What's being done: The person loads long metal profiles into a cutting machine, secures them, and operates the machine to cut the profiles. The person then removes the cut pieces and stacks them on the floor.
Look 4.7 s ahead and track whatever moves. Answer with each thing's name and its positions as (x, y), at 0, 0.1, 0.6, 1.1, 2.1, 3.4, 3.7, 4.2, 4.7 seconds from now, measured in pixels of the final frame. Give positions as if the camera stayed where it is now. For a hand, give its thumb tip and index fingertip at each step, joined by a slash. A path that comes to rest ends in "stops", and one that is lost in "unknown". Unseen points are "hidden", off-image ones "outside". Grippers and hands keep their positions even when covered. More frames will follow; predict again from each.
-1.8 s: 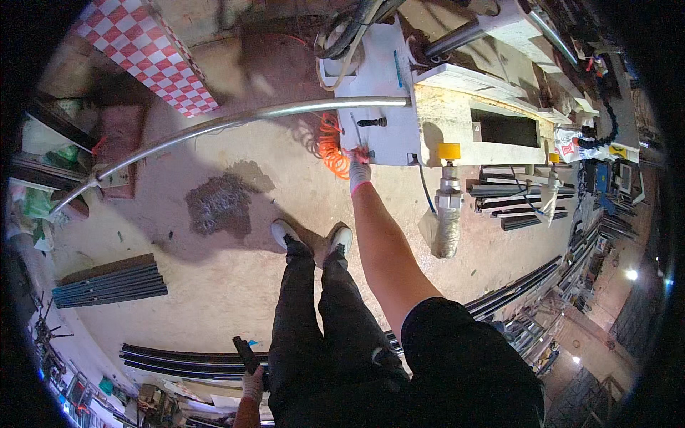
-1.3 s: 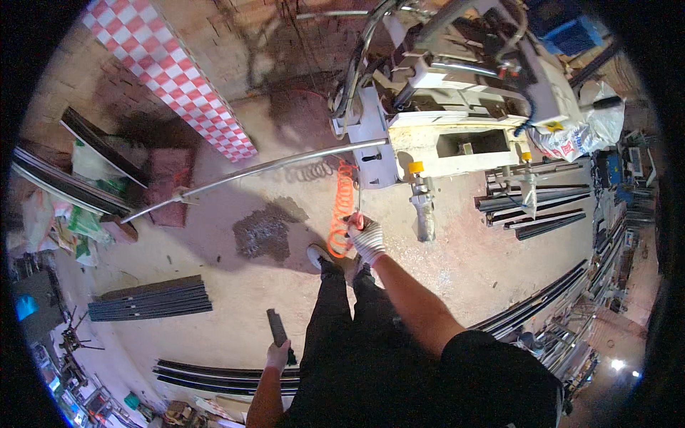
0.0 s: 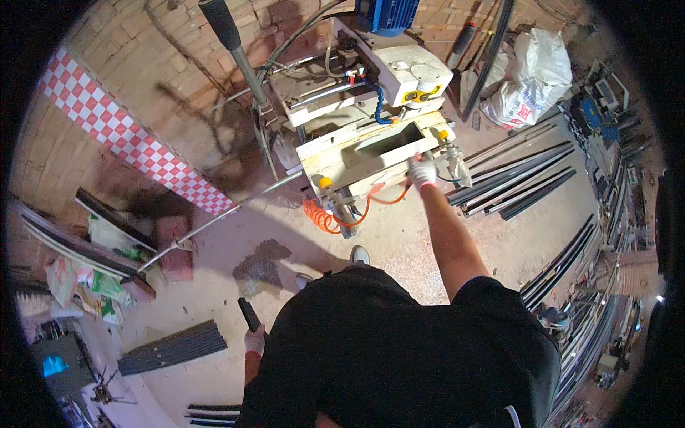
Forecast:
short black profile piece: (252, 319) (258, 317) (262, 330) (255, 332) (257, 326) (269, 344) (264, 337) (265, 329) (278, 336)
air blow gun with orange coiled hose: (417, 159) (387, 169) (416, 170) (396, 197) (383, 165) (378, 139) (427, 151) (369, 193) (374, 233)
left hand: (262, 324)/(260, 331) (270, 325)/(266, 331) (279, 339)/(275, 345) (273, 341)/(269, 346) (270, 336)/(265, 341) (284, 352)/(281, 358) (279, 346)/(275, 352) (278, 340)/(272, 345) (289, 344)/(284, 349)
right hand: (410, 154)/(411, 165) (380, 172)/(382, 182) (409, 165)/(404, 178) (387, 192)/(390, 207) (378, 161)/(380, 173) (366, 139)/(370, 149) (419, 148)/(416, 157) (361, 194)/(363, 203) (370, 242)/(374, 244)

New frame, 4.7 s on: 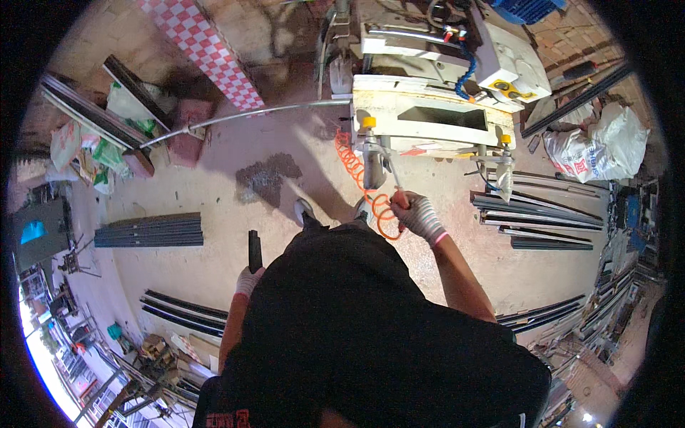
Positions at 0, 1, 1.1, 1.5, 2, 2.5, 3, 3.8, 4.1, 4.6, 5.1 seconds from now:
short black profile piece: (255, 255) (256, 288) (255, 287) (255, 275) (254, 205) (404, 107) (512, 37) (515, 44) (515, 44) (515, 44) hidden
air blow gun with orange coiled hose: (400, 199) (347, 149) (348, 149) (353, 148) (351, 153) (351, 153) (351, 153) (351, 153) (351, 153) (351, 153) hidden
left hand: (263, 267)/(256, 270) (262, 295)/(259, 298) (262, 293)/(259, 297) (258, 280)/(257, 283) (259, 219)/(257, 220) (395, 125)/(393, 131) (495, 42)/(490, 22) (317, 233)/(313, 235) (298, 343)/(299, 343) (311, 337)/(316, 334) (279, 367)/(287, 364)
right hand: (389, 204)/(392, 208) (350, 153)/(354, 155) (351, 153)/(353, 154) (355, 152)/(359, 157) (310, 218)/(312, 215) (412, 121)/(402, 115) (473, 155)/(463, 150) (443, 180)/(433, 180) (390, 189)/(378, 184) (345, 222)/(348, 216) (225, 233)/(231, 227)

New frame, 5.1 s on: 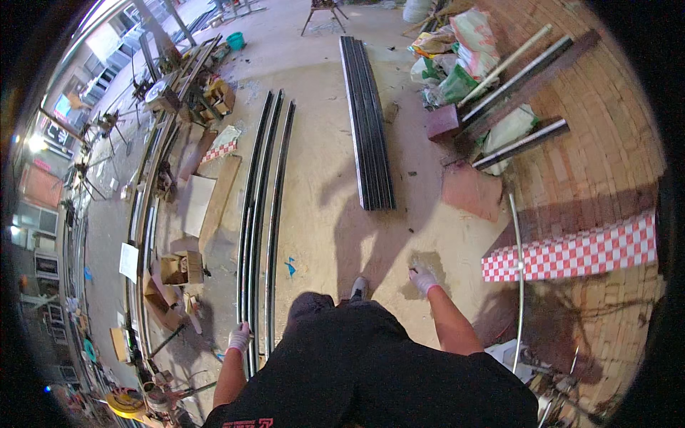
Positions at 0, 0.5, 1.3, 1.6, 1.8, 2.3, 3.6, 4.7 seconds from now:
long metal profile with printed white film: (352, 120) (352, 120) (352, 120) (352, 120) (352, 120) (352, 120) (335, 119) (413, 35)
left hand: (247, 322)/(251, 329) (263, 259)/(264, 260) (281, 97)/(282, 99) (294, 77)/(293, 80) (310, 68)/(308, 72) (346, 92)/(344, 92) (342, 100)/(343, 102) outside
right hand: (409, 272)/(411, 273) (407, 241)/(413, 245) (387, 150)/(387, 155) (406, 132)/(406, 136) (381, 146)/(382, 152) (335, 106)/(343, 109) (347, 137)/(359, 138) (388, 60)/(401, 53)

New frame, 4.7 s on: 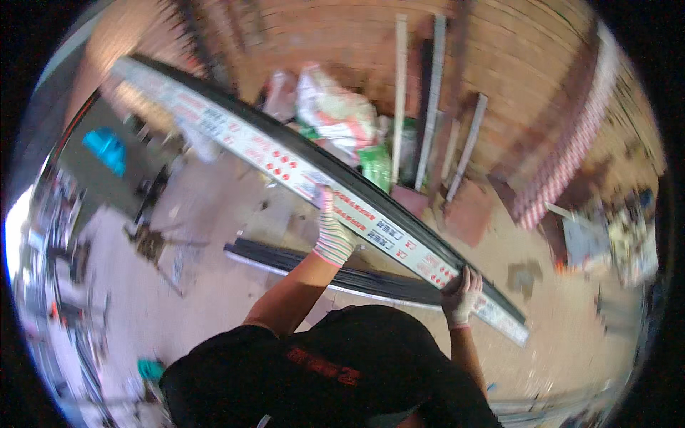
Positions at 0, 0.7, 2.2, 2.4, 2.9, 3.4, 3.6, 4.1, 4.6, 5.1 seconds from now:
long metal profile with printed white film: (342, 201) (419, 210) hidden hidden hidden hidden hidden (650, 287) (642, 259) (641, 256)
left hand: (319, 193)/(345, 180) (405, 176)/(402, 121) (617, 352)/(626, 325) unknown
right hand: (448, 284)/(463, 266) (385, 414)/(388, 419) (580, 395)/(592, 378) (605, 382)/(607, 366) unknown

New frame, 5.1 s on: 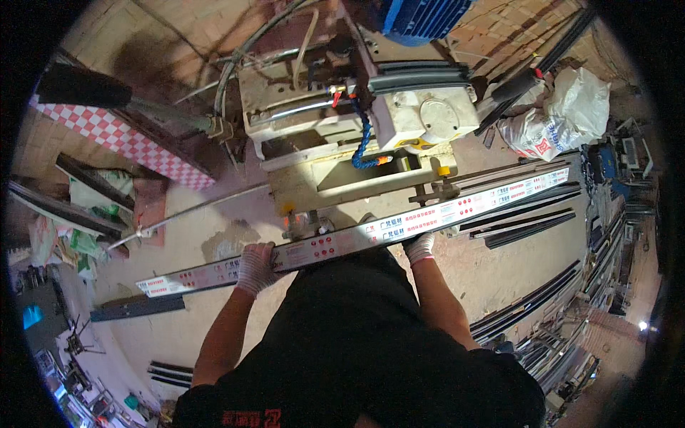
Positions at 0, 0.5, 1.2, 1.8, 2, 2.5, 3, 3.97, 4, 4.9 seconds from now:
long metal profile with printed white film: (353, 239) (344, 242) outside stops
left hand: (284, 269)/(271, 245) (289, 268)/(274, 239) (328, 358)/(332, 361) (383, 386)/(385, 382) (373, 411)/(373, 408) outside outside outside outside outside
right hand: (431, 216)/(417, 209) (413, 236)/(411, 239) (372, 261)/(370, 261) (299, 353)/(293, 352) (296, 364)/(293, 364) (262, 358)/(264, 350) outside outside outside outside

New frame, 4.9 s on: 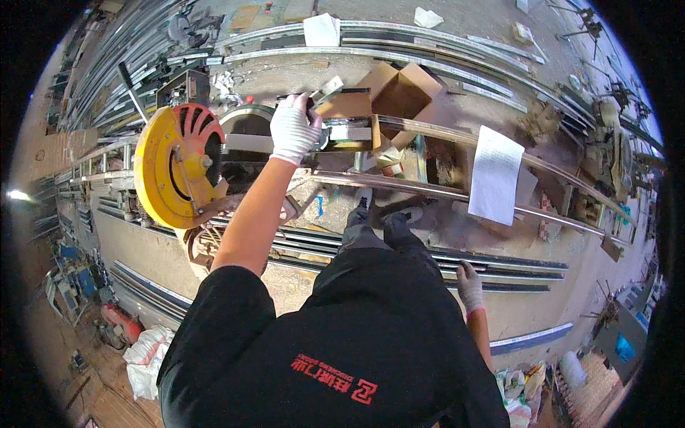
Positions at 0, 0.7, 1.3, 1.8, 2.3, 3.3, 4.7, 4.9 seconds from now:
metal door lock body: (302, 104) (278, 236) (309, 208) (424, 227) (498, 272) (433, 392) outside outside
small silver metal plate: hidden hidden (363, 144) (474, 187) (529, 258) (456, 406) (296, 408) (282, 406)
left hand: (311, 112)/(308, 96) (273, 253)/(282, 240) (301, 211)/(314, 183) (443, 208)/(440, 218) (512, 255)/(498, 249) (456, 389)/(446, 379) outside/(343, 426) outside
right hand: (457, 267)/(460, 260) (340, 139)/(338, 128) (354, 148)/(362, 142) (463, 189)/(448, 184) (532, 250)/(513, 248) (454, 418)/(464, 414) (300, 408)/(297, 409) (284, 405)/(283, 406)

